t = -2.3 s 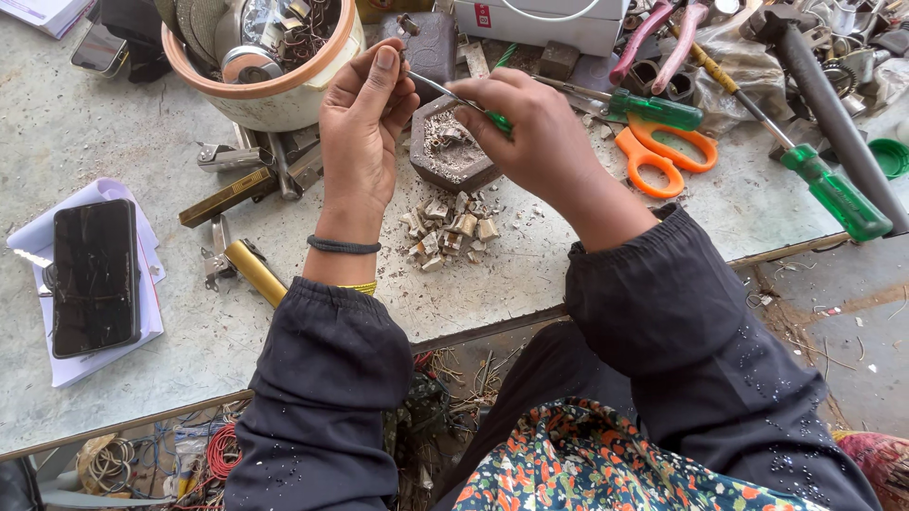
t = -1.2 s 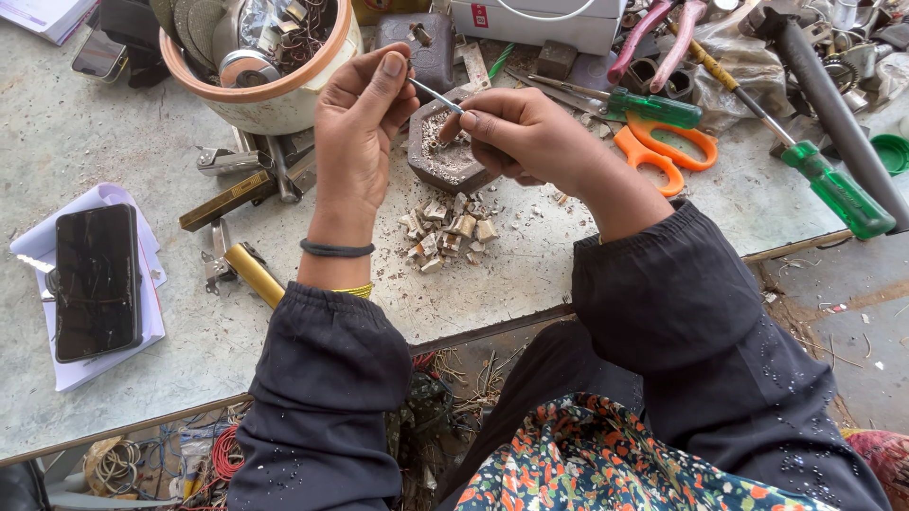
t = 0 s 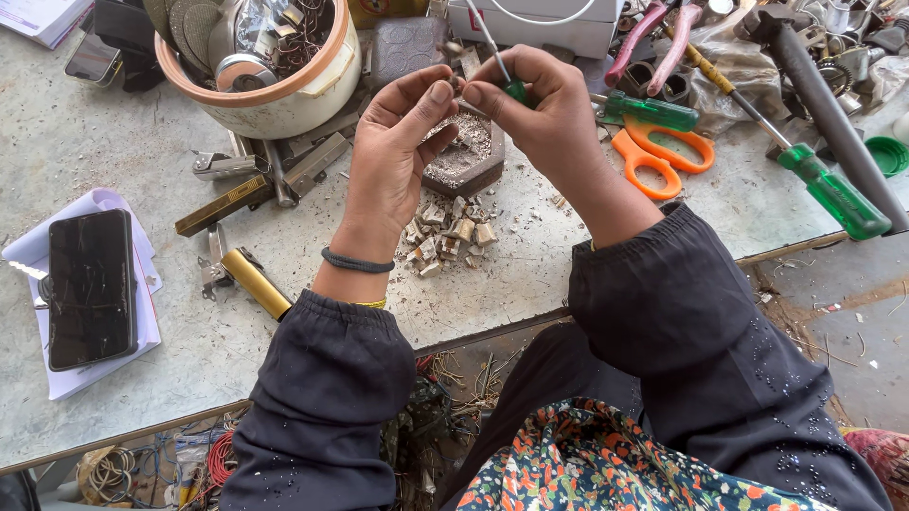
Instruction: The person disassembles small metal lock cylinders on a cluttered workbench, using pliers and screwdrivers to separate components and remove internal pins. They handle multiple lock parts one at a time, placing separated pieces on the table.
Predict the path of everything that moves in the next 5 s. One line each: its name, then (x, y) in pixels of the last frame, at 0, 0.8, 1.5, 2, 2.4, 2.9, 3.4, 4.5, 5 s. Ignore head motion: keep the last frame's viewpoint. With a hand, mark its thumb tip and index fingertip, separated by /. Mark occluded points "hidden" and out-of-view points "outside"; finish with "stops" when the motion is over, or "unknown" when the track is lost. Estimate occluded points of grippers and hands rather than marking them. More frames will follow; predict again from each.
small metal lock part: (456, 74) (455, 83) (381, 44) (390, 44) (398, 49) (396, 45) (401, 45) (462, 75) (463, 77)
short green-handled screwdriver: (508, 81) (503, 78) (455, 106) (449, 114) (463, 113) (461, 115) (470, 130) (507, 93) (505, 93)
left hand: (437, 92)/(441, 74) (435, 90)/(435, 69) (367, 63)/(369, 43) (369, 63)/(374, 37) (377, 64)/(381, 45) (376, 64)/(380, 45) (376, 65)/(384, 40) (460, 102)/(457, 73) (464, 103)/(457, 73)
right hand: (470, 94)/(478, 87) (471, 87)/(467, 71) (459, 126)/(442, 88) (462, 120)/(445, 103) (462, 126)/(448, 94) (459, 127)/(448, 94) (482, 104)/(445, 127) (487, 92)/(488, 82) (480, 91)/(487, 83)

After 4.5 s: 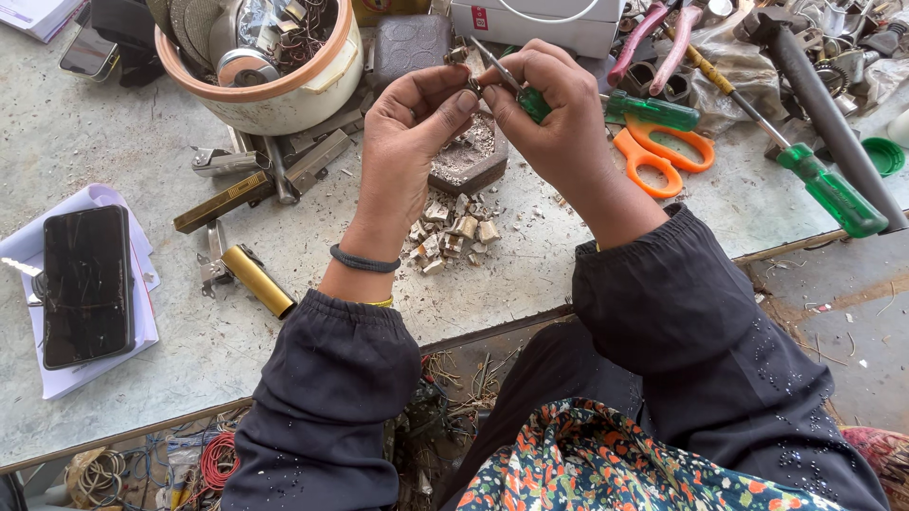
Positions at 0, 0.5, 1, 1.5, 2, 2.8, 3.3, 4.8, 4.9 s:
small metal lock part: (467, 74) (468, 75) (466, 75) (457, 74) (398, 38) (364, 2) hidden (625, 422) (627, 429)
short green-handled screwdriver: (520, 89) (518, 90) (520, 89) (492, 97) (623, 237) (724, 321) (724, 321) hidden hidden
long screwdriver with yellow-wrapped shaft and green handle: (764, 124) (764, 124) (764, 124) (764, 124) (764, 124) (867, 114) (744, 319) outside outside
left hand: (465, 101)/(462, 71) (469, 101)/(462, 71) (460, 96)/(459, 72) (446, 88)/(447, 63) (401, 67)/(402, 46) (368, 40)/(364, 11) (251, 271)/(242, 253) (593, 440)/(616, 418) (594, 445)/(618, 422)
right hand: (493, 91)/(494, 81) (485, 90)/(492, 82) (482, 94)/(492, 86) (484, 90)/(504, 70) (721, 204)/(714, 173) outside (830, 443)/(820, 389) outside outside

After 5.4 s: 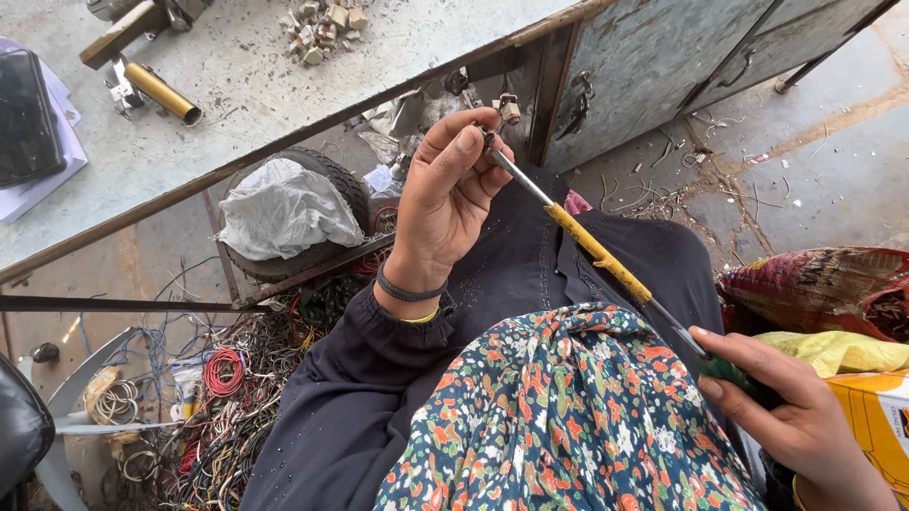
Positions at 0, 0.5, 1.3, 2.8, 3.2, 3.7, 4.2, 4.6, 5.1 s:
small metal lock part: (491, 122) (498, 124) (507, 117) (510, 118) (510, 121) (510, 114) stops
long screwdriver with yellow-wrapped shaft and green handle: (649, 298) (643, 298) (645, 277) (625, 304) (633, 284) (637, 286) stops
left hand: (465, 136)/(486, 117) (472, 134)/(495, 118) (488, 132)/(504, 115) (485, 137)/(500, 125) (487, 137)/(499, 122) (482, 128)/(501, 117) (477, 122)/(493, 105) (476, 124)/(491, 117) (483, 128)/(499, 101)
right hand: (703, 391)/(695, 334) (702, 387)/(693, 333) (701, 358)/(697, 314) (686, 399)/(671, 345) (675, 367)/(676, 312) (677, 374)/(680, 312) (691, 378)/(692, 325) (702, 386)/(682, 339) (690, 379)/(698, 324)

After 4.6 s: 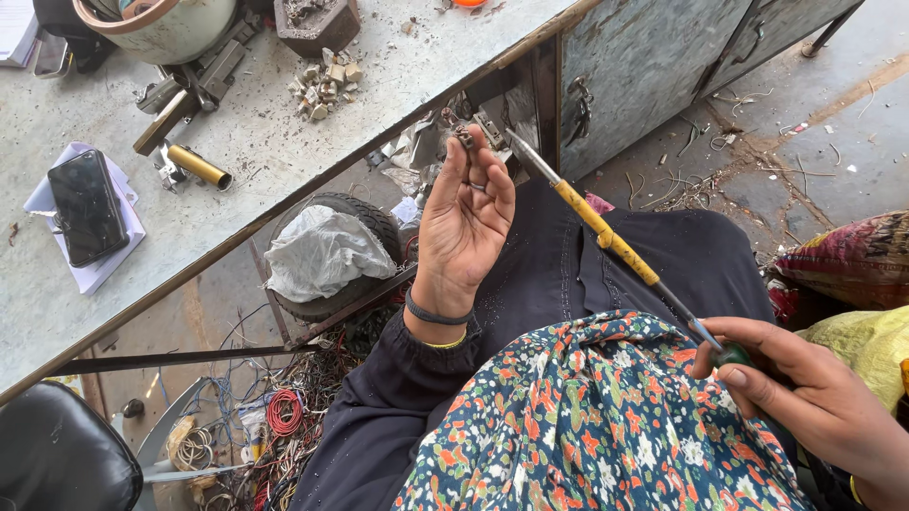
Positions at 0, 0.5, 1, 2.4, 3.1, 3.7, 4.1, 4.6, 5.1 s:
small metal lock part: (467, 132) (471, 132) (468, 124) hidden hidden (456, 134) (450, 136) (458, 145) (457, 147)
long screwdriver with yellow-wrapped shaft and green handle: (655, 281) (645, 277) (680, 268) outside (734, 209) (695, 256) (698, 258) (687, 258) (683, 246)
left hand: (448, 150)/(459, 142) (454, 153)/(464, 126) (456, 154)/(462, 120) unknown
right hand: (732, 373)/(704, 326) (709, 367)/(707, 308) (748, 349)/(729, 305) outside (689, 346)/(696, 322) (761, 330)/(749, 267) (781, 341)/(755, 273) (768, 321)/(755, 267) (764, 304)/(757, 259)

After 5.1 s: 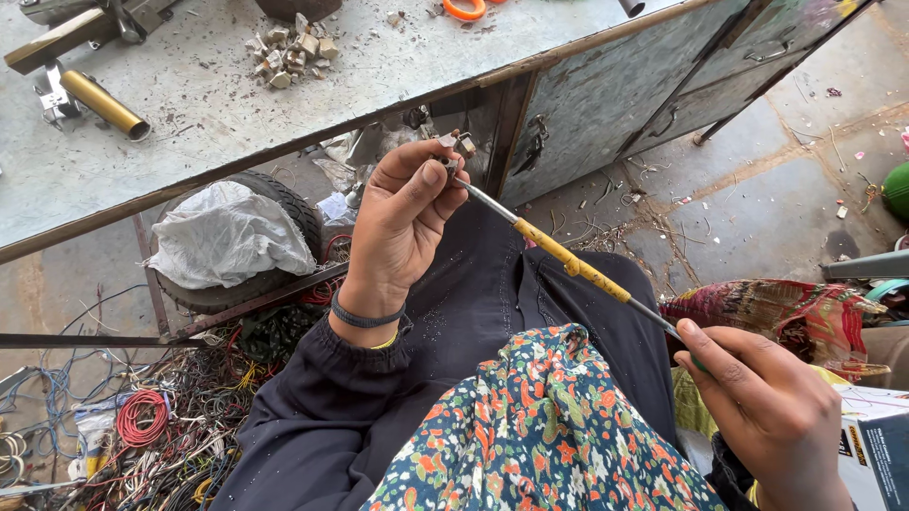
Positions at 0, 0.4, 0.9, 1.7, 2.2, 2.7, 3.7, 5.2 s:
small metal lock part: (450, 155) (454, 149) (458, 149) (421, 143) (422, 142) (423, 143) (408, 125) hidden
long screwdriver with yellow-wrapped shaft and green handle: (628, 298) (623, 295) (605, 300) (562, 298) (581, 280) (561, 294) (548, 298) (573, 318)
left hand: (431, 170)/(439, 148) (438, 168)/(442, 150) (436, 164)/(445, 148) (405, 152)/(411, 143) (406, 151)/(410, 147) (409, 155)/(412, 149) (395, 147)/(400, 147) (374, 186)/(387, 188)
right hand: (683, 360)/(688, 321) (682, 360)/(681, 324) (654, 375)/(654, 334) (612, 375)/(610, 323) (636, 346)/(651, 314) (613, 365)/(609, 324) (617, 372)/(584, 340) (638, 399)/(604, 361)

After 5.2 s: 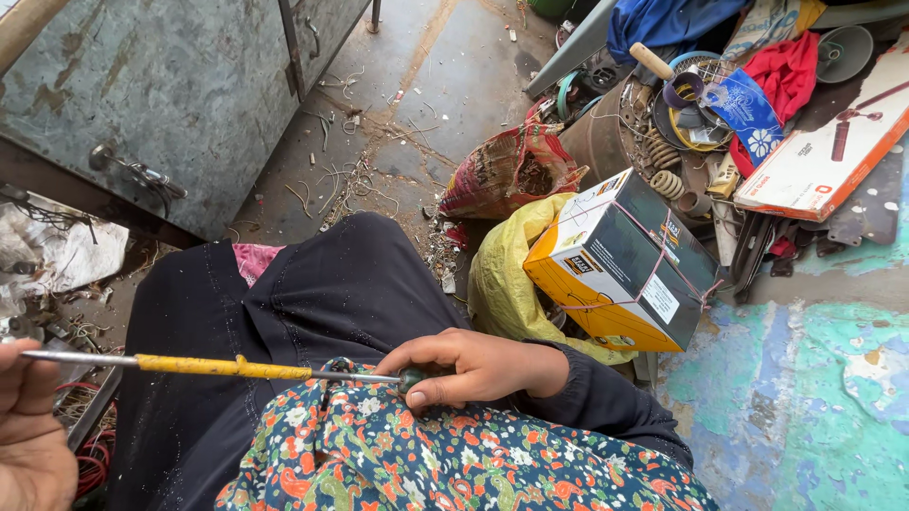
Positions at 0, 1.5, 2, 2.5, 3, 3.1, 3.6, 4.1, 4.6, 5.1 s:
small metal lock part: hidden outside outside (10, 344) outside outside outside outside (9, 317) (37, 293)
long screwdriver with yellow-wrapped shaft and green handle: (308, 373) (307, 361) (307, 364) (309, 365) (307, 362) (307, 362) (310, 365) (308, 365) (315, 362) (363, 321)
left hand: outside/(16, 375) outside outside outside outside outside (2, 357)/outside outside (8, 351)/(13, 344) (22, 333)/(37, 301)
right hand: (413, 401)/(375, 377) (408, 402)/(373, 368) (408, 405)/(372, 371) (409, 404)/(374, 372) (408, 403)/(372, 369) (408, 404)/(372, 370) (408, 405)/(372, 371) (408, 404)/(372, 372) (415, 385)/(373, 375) (444, 357)/(414, 333)

